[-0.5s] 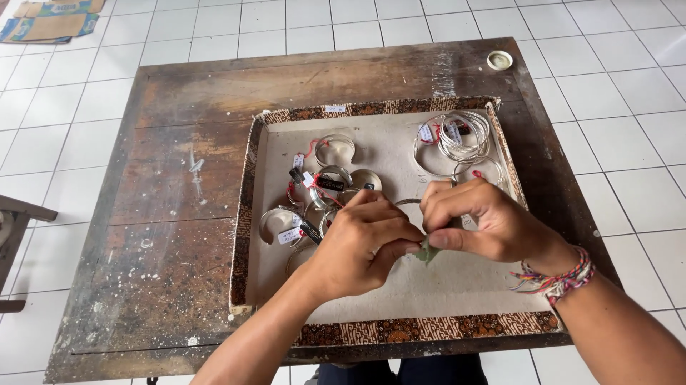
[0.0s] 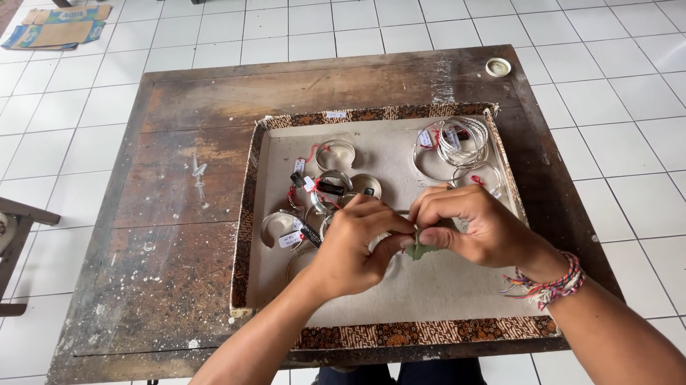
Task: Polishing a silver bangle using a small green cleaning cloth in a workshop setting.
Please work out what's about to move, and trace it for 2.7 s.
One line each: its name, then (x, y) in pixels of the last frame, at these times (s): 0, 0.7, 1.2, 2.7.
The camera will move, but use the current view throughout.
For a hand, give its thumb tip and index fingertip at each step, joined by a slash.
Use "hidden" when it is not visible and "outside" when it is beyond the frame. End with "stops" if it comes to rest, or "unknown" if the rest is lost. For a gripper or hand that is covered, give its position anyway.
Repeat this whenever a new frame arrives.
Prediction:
small green cleaning cloth: (420, 247) (434, 250) (438, 248) (433, 244)
right hand: (415, 237)/(424, 246) (445, 236)/(446, 253) (449, 237)/(444, 244) (452, 238)/(443, 245)

